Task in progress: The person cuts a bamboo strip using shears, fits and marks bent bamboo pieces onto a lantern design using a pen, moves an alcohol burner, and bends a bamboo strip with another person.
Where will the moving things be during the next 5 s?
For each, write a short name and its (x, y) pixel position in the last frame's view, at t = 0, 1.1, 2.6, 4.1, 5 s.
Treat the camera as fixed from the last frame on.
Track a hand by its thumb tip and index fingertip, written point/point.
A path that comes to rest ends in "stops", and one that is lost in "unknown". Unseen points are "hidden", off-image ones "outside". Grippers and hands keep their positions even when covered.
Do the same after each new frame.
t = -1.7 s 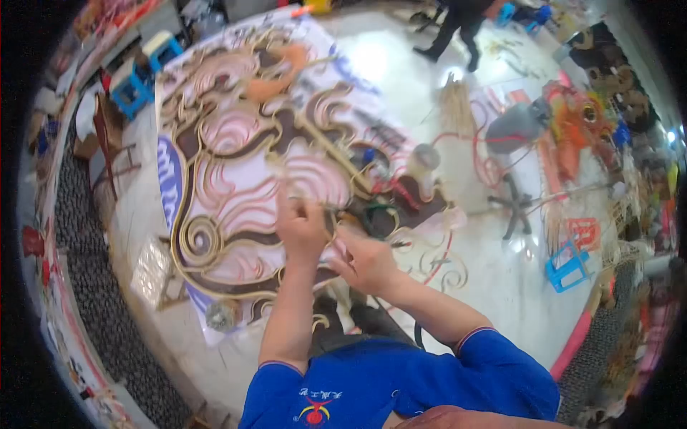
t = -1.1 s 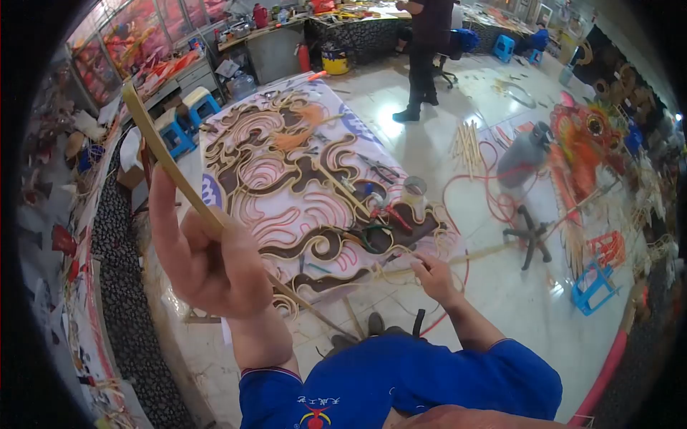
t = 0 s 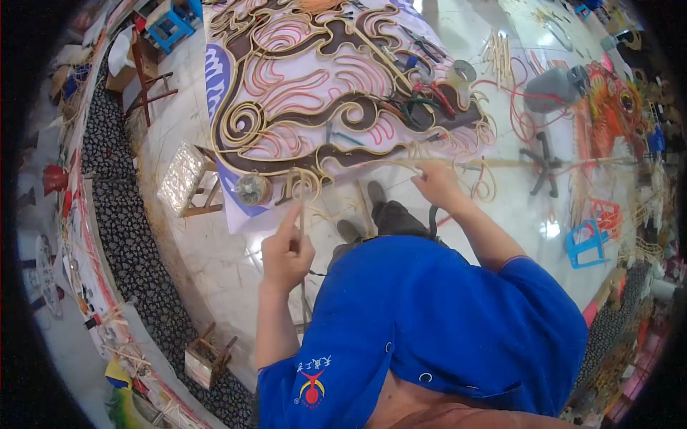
long bamboo strip: (302, 252) (321, 205) (297, 248) (291, 257) (289, 256)
red-handled shears: (438, 97) (434, 86) (418, 165) (422, 170) (348, 188)
left hand: (301, 238)/(296, 203) (323, 199)/(315, 166) (298, 230)/(288, 197) (289, 221)/(276, 181) (290, 226)/(279, 188)
right hand: (414, 179)/(418, 171) (443, 89)/(443, 90) (436, 166)/(429, 161) (429, 180)/(409, 167) (363, 218)/(337, 184)

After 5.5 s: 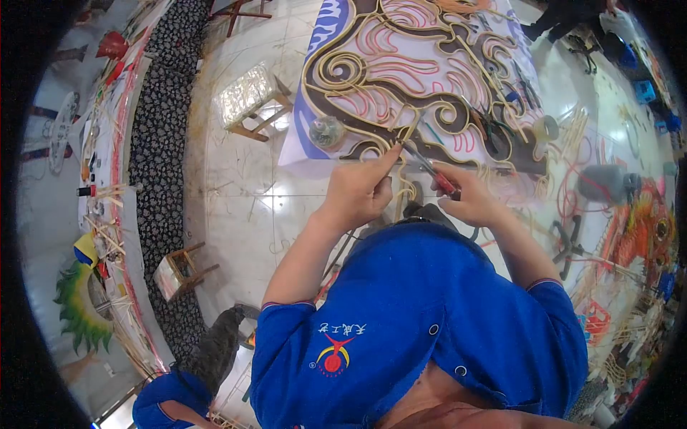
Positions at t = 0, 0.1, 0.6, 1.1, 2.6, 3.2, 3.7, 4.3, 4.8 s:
long bamboo strip: (370, 202) (370, 203) (375, 204) (396, 206) (378, 203) (362, 235) (367, 224) stops
red-handled shears: (436, 175) (438, 176) (441, 178) (451, 194) (469, 105) (441, 79) (469, 80) (504, 99) (497, 103)
left hand: (382, 177)/(399, 144) (381, 181)/(401, 147) (387, 182)/(395, 155) (408, 150)/(423, 155) (406, 158)/(410, 159) (371, 200)/(372, 202) (382, 191)/(382, 194) stops
right hand: (444, 203)/(432, 171) (444, 202)/(432, 174) (446, 204)/(442, 188) (455, 220)/(450, 205) (457, 125)/(462, 123) (444, 90)/(447, 90) (462, 86)/(472, 83) (502, 111)/(516, 94) (491, 108)/(497, 97)

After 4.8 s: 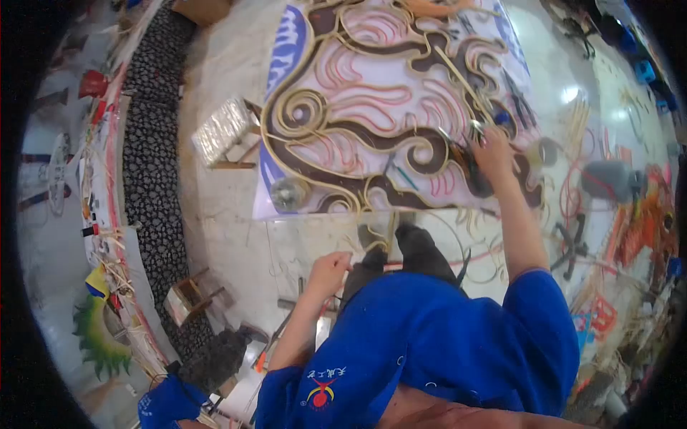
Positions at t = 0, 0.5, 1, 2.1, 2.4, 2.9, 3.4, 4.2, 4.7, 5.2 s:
long bamboo strip: (337, 295) (346, 281) hidden hidden hidden hidden hidden hidden (347, 275) (343, 272)
thin short bamboo sliver: hidden hidden hidden hidden hidden hidden hidden hidden (408, 185) (420, 204)
left hand: (349, 261)/(351, 261) (352, 258)/(354, 257) (355, 256)/(357, 256) (359, 252)/(360, 252) (360, 251)/(362, 250) (359, 252)/(361, 251) (360, 251)/(361, 252) (357, 253)/(360, 252) (356, 253)/(360, 251) (389, 191)/(407, 193)
right hand: (472, 145)/(480, 130) (416, 131)/(416, 102) (418, 127)/(411, 99) (421, 128)/(414, 99) (422, 125)/(415, 99) (422, 126)/(414, 99) (421, 128)/(414, 100) (425, 123)/(419, 98) (419, 192)/(417, 182) (350, 282)/(341, 275)

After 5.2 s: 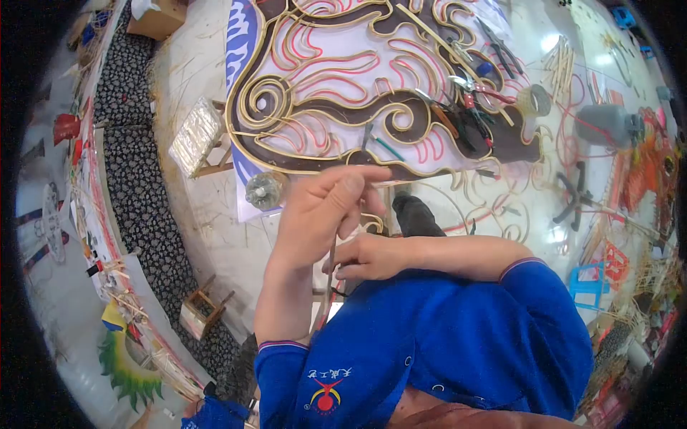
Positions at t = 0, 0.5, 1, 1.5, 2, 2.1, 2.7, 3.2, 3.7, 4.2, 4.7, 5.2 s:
long bamboo strip: (331, 268) (421, 192) (450, 53) (442, 50) stops
thin short bamboo sliver: (397, 183) (355, 148) (374, 98) (380, 103) (365, 152) (362, 151) (385, 92) stops
green pen: (389, 149) (389, 149) (389, 149) (389, 149) (377, 142) (376, 142) (424, 89) (415, 92) (414, 92) (410, 95) (411, 95) (419, 91)
left hand: (354, 176)/(380, 172) (343, 154)/(340, 143) (357, 111)/(352, 101) (349, 120)/(345, 112) (353, 159)/(351, 153) (351, 158)/(348, 151) (368, 101)/(363, 91) (368, 104)/(365, 101) (369, 102)/(366, 100) (369, 100)/(365, 88) (374, 98)/(371, 68) (370, 98)/(368, 66)
right hand: (340, 278)/(330, 271) (456, 119)/(442, 125) (454, 42)/(458, 43) (434, 80)/(434, 78) (388, 148)/(387, 147) (386, 149)/(385, 147) (412, 89)/(413, 83) (405, 87)/(408, 83) (405, 88)/(407, 84) (405, 93)/(406, 86) (404, 92)/(405, 85) (404, 88)/(405, 80)

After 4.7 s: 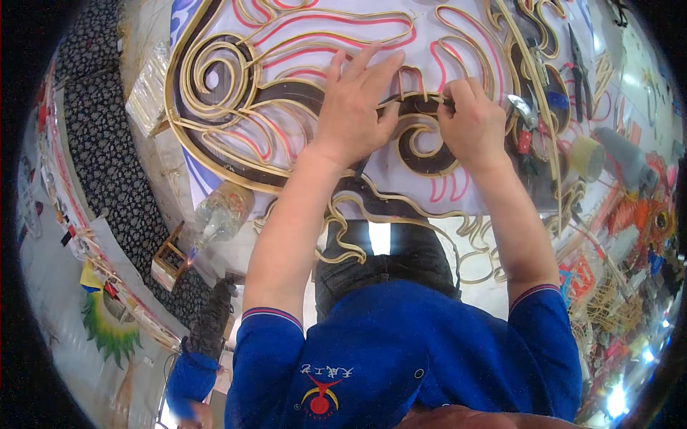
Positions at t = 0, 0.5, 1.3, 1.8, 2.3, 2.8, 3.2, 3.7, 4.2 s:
green pen: (450, 105) (465, 106) (448, 106) (449, 105) (488, 92) (479, 96) (487, 96) (465, 103) hidden
right hand: (443, 103)/(450, 95) (446, 101)/(453, 89) (425, 103)/(426, 70) (425, 104)/(427, 71) (475, 99)/(471, 67) (474, 108)/(478, 67) (485, 93)/(469, 67) (448, 95)/(442, 91) unknown

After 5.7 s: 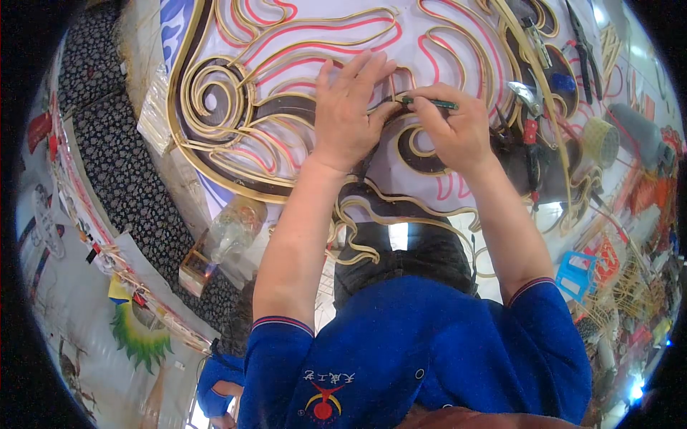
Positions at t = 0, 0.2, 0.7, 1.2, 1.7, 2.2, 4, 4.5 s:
green pen: (432, 103) (431, 104) (434, 98) (432, 99) (435, 98) (434, 101) (460, 93) (461, 95)
right hand: (417, 101)/(414, 96) (418, 102)/(414, 95) (419, 96)/(415, 92) (418, 97)/(415, 92) (421, 97)/(416, 92) (419, 100)/(417, 93) (441, 89)/(436, 86) (440, 90)/(435, 88)

